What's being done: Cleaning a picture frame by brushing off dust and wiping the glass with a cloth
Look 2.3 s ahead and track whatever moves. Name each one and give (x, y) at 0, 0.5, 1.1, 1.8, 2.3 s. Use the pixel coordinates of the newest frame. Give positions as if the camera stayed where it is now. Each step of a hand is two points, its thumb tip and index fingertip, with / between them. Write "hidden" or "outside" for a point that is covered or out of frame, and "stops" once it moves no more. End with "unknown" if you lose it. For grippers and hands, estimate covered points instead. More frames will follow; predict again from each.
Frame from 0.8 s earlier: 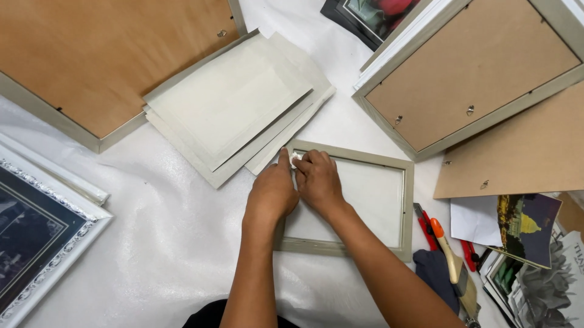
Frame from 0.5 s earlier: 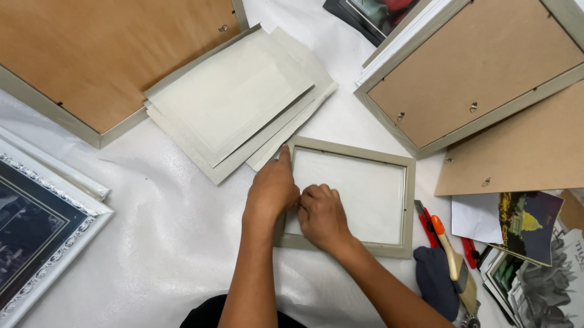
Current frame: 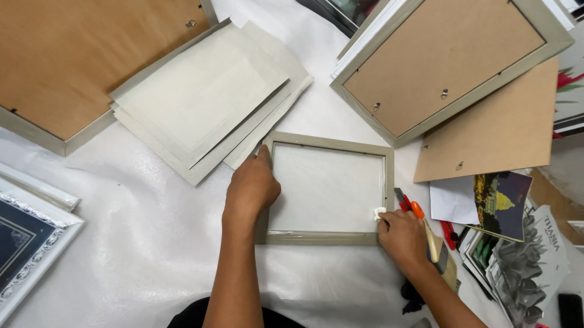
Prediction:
small white wiping cloth: (380, 213) (357, 202) (330, 189) (381, 170) (294, 194)
left hand: (263, 183)/(262, 152) (265, 183)/(263, 154) (264, 184)/(263, 155) (267, 179)/(265, 153) (277, 175)/(266, 152)
right hand: (378, 222)/(377, 220) (274, 214)/(271, 209) (330, 199)/(328, 195) (379, 175)/(379, 173) (299, 202)/(296, 201)

